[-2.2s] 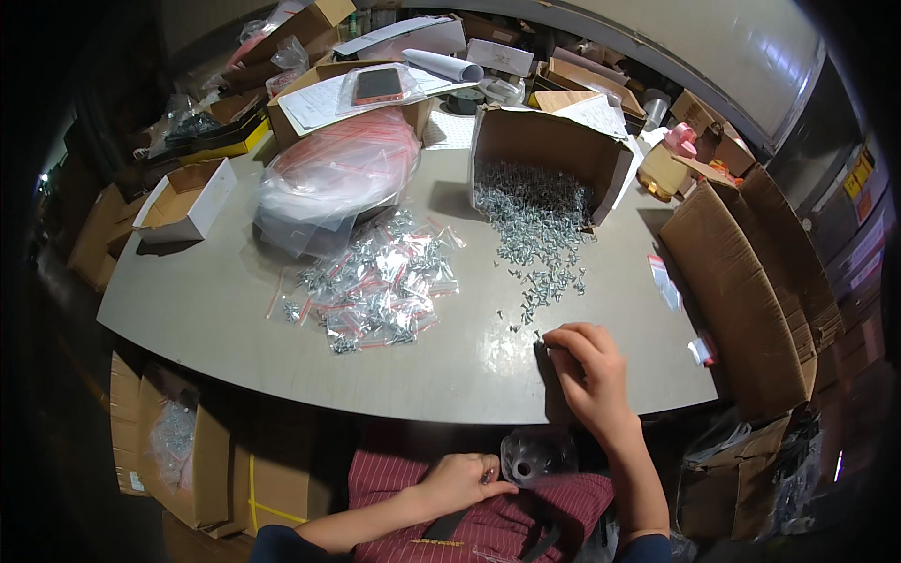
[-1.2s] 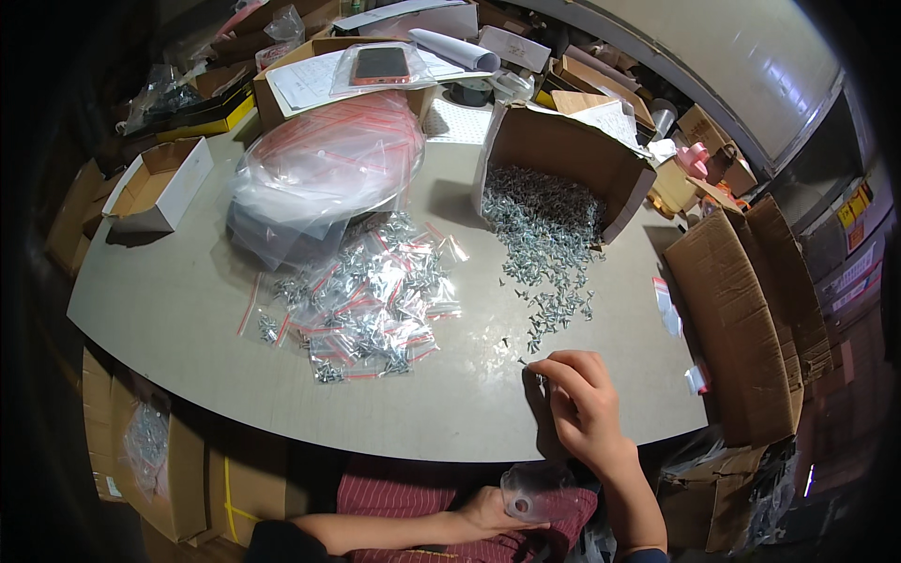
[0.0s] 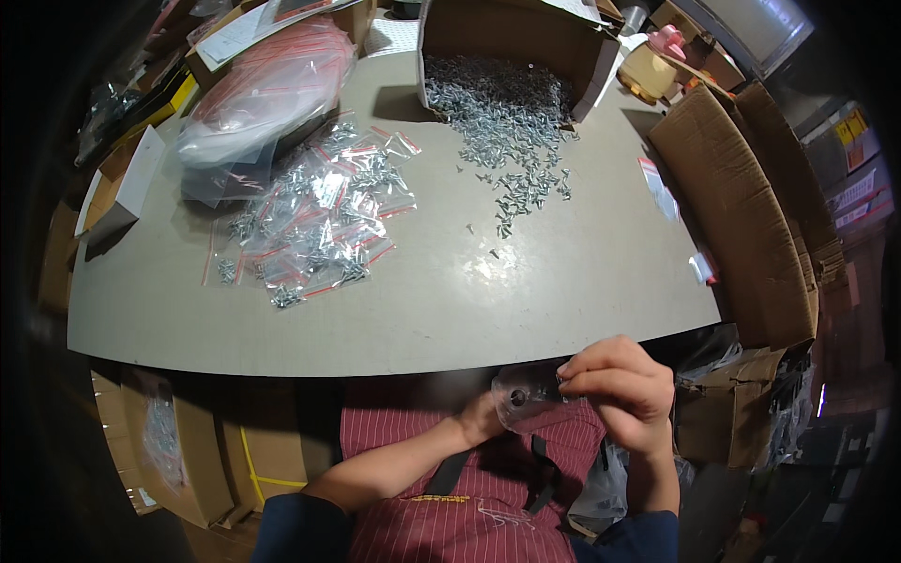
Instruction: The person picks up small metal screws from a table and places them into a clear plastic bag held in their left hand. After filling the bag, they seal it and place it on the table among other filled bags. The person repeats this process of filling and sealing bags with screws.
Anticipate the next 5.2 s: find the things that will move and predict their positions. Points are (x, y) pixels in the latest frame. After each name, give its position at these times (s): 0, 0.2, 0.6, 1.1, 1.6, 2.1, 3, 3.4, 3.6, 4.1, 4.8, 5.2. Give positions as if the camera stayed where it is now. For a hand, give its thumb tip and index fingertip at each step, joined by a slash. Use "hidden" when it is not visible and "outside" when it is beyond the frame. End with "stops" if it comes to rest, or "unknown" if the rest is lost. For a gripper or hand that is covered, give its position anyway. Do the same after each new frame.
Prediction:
small clear zip bag with red strip: (512, 405) hidden hidden hidden hidden hidden hidden hidden hidden hidden (495, 439) (492, 472)
left hand: (547, 412)/(548, 391) (546, 407)/(545, 383) (537, 418)/(541, 394) (538, 423)/(541, 402) (534, 421)/(543, 392) (539, 418)/(548, 401) (537, 417)/(541, 387) (537, 421)/(540, 393) (538, 417)/(545, 402) (542, 418)/(546, 401) (523, 466)/(512, 445) (520, 504)/(522, 441)
right hand: (588, 392)/(571, 383) (580, 350)/(561, 339) (554, 280)/(522, 229) (578, 305)/(550, 280) (585, 306)/(566, 277) (550, 299)/(519, 275) (550, 277)/(520, 225) (544, 275)/(503, 220) (528, 266)/(479, 228) (586, 388)/(554, 376) (577, 472)/(557, 456) (520, 488)/(519, 470)

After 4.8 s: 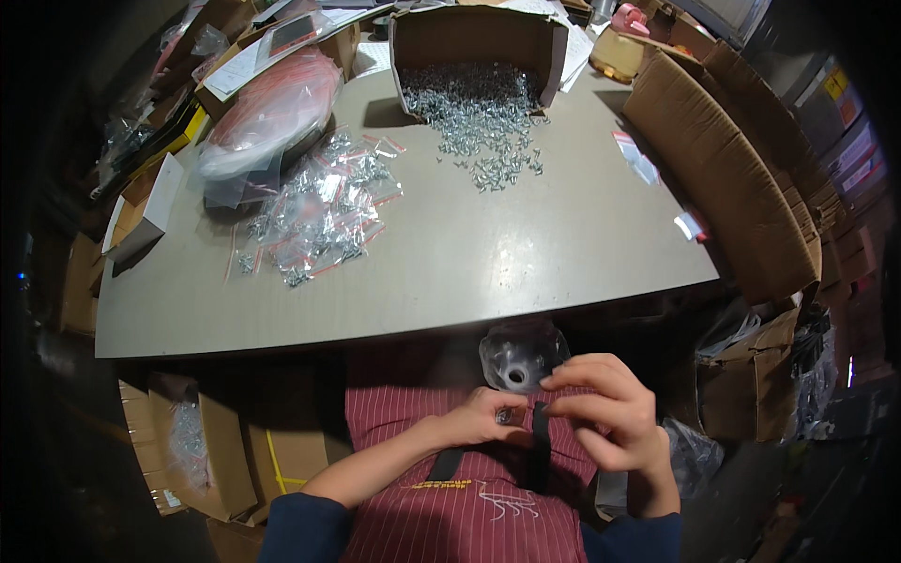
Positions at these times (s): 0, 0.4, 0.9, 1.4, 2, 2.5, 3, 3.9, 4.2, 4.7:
small clear zip bag with red strip: (504, 415) (490, 433) (512, 400) (505, 380) hidden hidden hidden hidden hidden hidden
small clear zip bag with red strip: hidden hidden hidden hidden (646, 171) (625, 233) (542, 363) (554, 413) (553, 419) (547, 402)
left hand: (533, 441)/(522, 421) (522, 469)/(522, 405) (490, 391)/(489, 385) (493, 368)/(488, 364) (354, 226)/(353, 188) (524, 316)/(520, 264) (543, 379)/(543, 366) (557, 418)/(541, 415) (549, 418)/(535, 420) (547, 415)/(556, 384)
right hand: (577, 432)/(553, 414) (518, 447)/(513, 425) (545, 398)/(552, 381) (516, 384)/(518, 366) (638, 181)/(647, 168) (646, 239)/(635, 241) (552, 366)/(554, 336) (546, 429)/(560, 425) (553, 416)/(566, 420) (559, 397)/(568, 394)

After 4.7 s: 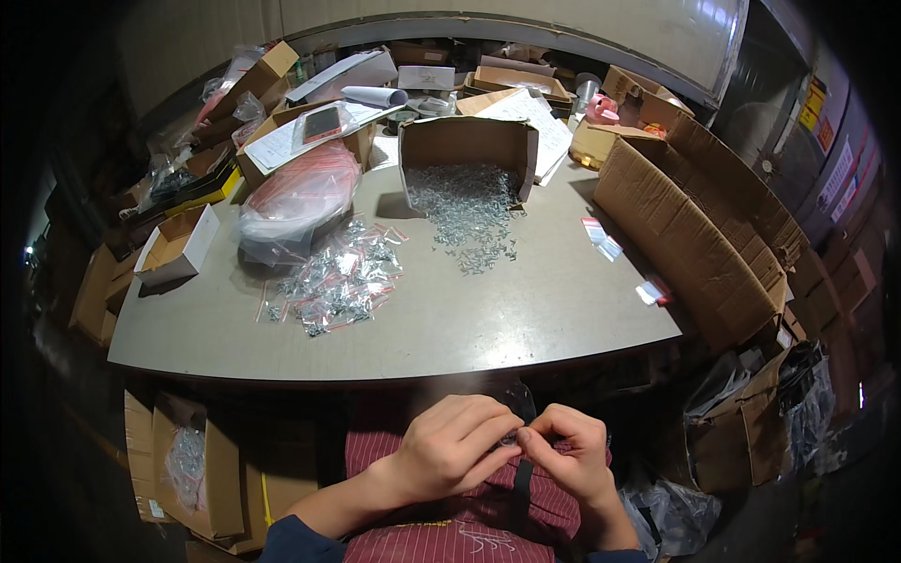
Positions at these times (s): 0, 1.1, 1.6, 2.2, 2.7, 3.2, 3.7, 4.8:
small clear zip bag with red strip: (511, 438) hidden (477, 441) (502, 449) hidden hidden hidden hidden
left hand: (511, 448)/(515, 419) (482, 404)/(465, 394) (504, 461)/(479, 448) (529, 446)/(527, 425) (525, 454)/(520, 447) (528, 449)/(528, 429) (528, 446)/(528, 426) (526, 445)/(526, 421)
right hand: (523, 436)/(531, 433) (474, 426)/(478, 416) (463, 337)/(478, 269) (492, 433)/(499, 362) (469, 413)/(478, 333) (536, 352)/(515, 319) (532, 354)/(515, 338) (538, 342)/(507, 319)

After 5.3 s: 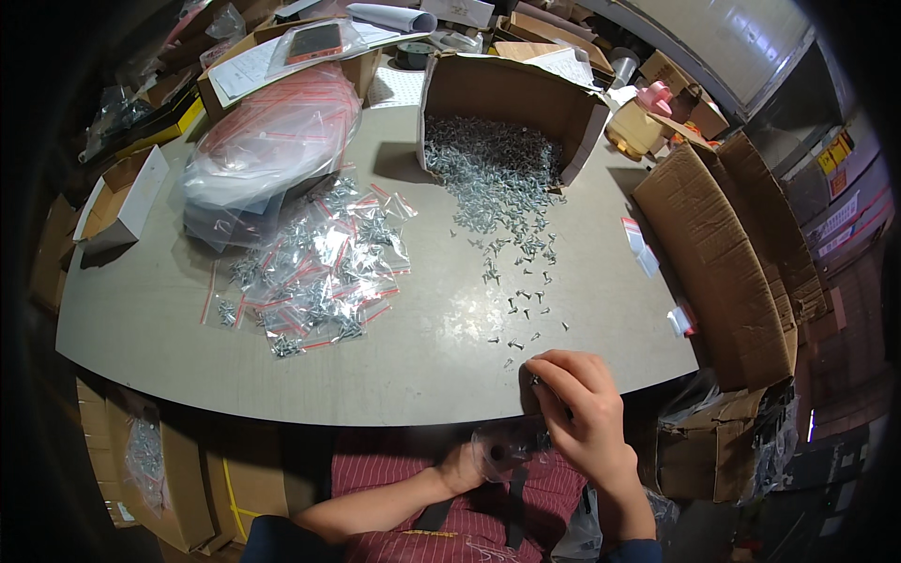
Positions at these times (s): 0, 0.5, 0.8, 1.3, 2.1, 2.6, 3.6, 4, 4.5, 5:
left hand: (523, 463)/(524, 437) (516, 461)/(519, 436) (522, 461)/(520, 437) (525, 462)/(523, 437) (530, 461)/(527, 439) (515, 461)/(516, 445) (515, 457)/(511, 441) (505, 453)/(510, 431) (501, 451)/(509, 432) (516, 446)/(517, 433)
right hand: (549, 389)/(535, 369) (562, 382)/(553, 363) (533, 356)/(526, 343) (536, 357)/(515, 338) (508, 403)/(483, 380) (580, 351)/(564, 323) (556, 341)/(528, 315) (530, 352)/(510, 320) (535, 371)/(517, 339) (549, 431)/(527, 426)

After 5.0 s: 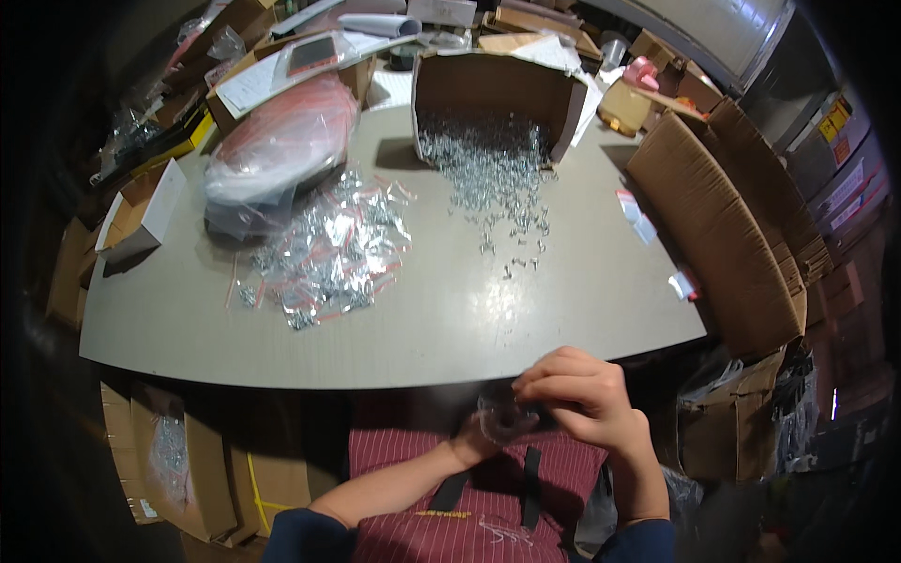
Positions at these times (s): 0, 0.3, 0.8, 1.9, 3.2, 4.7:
small clear zip bag with red strip: hidden (506, 419) (475, 463) (480, 454) hidden hidden
small clear zip bag with red strip: hidden hidden hidden (667, 245) (683, 239) (565, 495)
left hand: (531, 421)/(531, 407) (534, 418)/(529, 414) (499, 492)/(493, 467) (467, 450)/(465, 448) (458, 378)/(445, 332) (528, 465)/(521, 457)
right hand: (555, 394)/(532, 387) (578, 440)/(559, 432) (536, 490)/(519, 473) (486, 461)/(487, 451) (678, 229)/(678, 235) (522, 471)/(541, 471)

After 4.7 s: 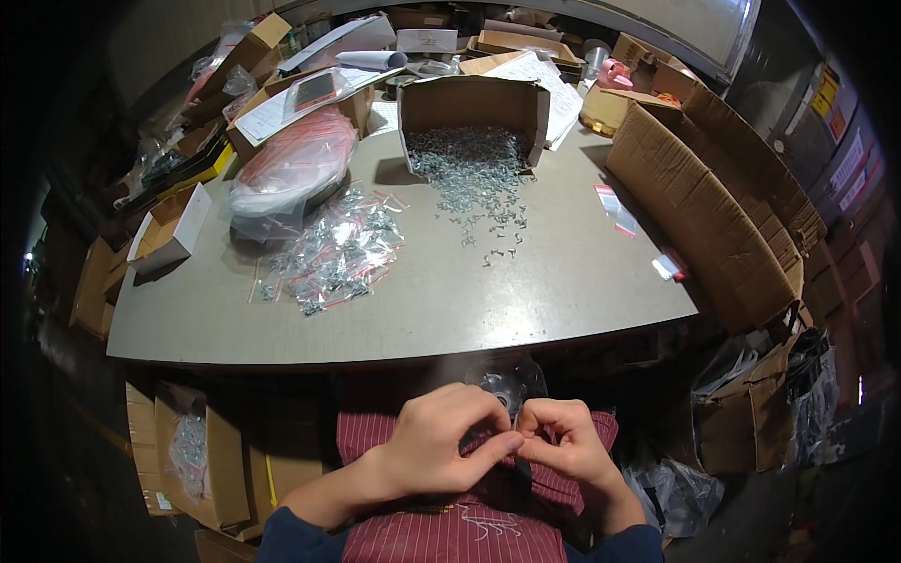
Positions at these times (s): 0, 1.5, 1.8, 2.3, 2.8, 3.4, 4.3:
small clear zip bag with red strip: (515, 435) (480, 438) (482, 383) (495, 406) (500, 415) (503, 411) (496, 402)
left hand: (508, 434)/(500, 425) (502, 446)/(508, 410) (470, 402)/(469, 350) (464, 416)/(442, 418) (530, 430)/(521, 419) (536, 425)/(532, 399) (529, 418)/(540, 394)
right hand: (505, 443)/(526, 445) (521, 445)/(519, 439) (529, 405)/(526, 399) (534, 254)/(527, 227) (496, 357)/(506, 285) (548, 333)/(543, 295) (549, 328)/(528, 308)

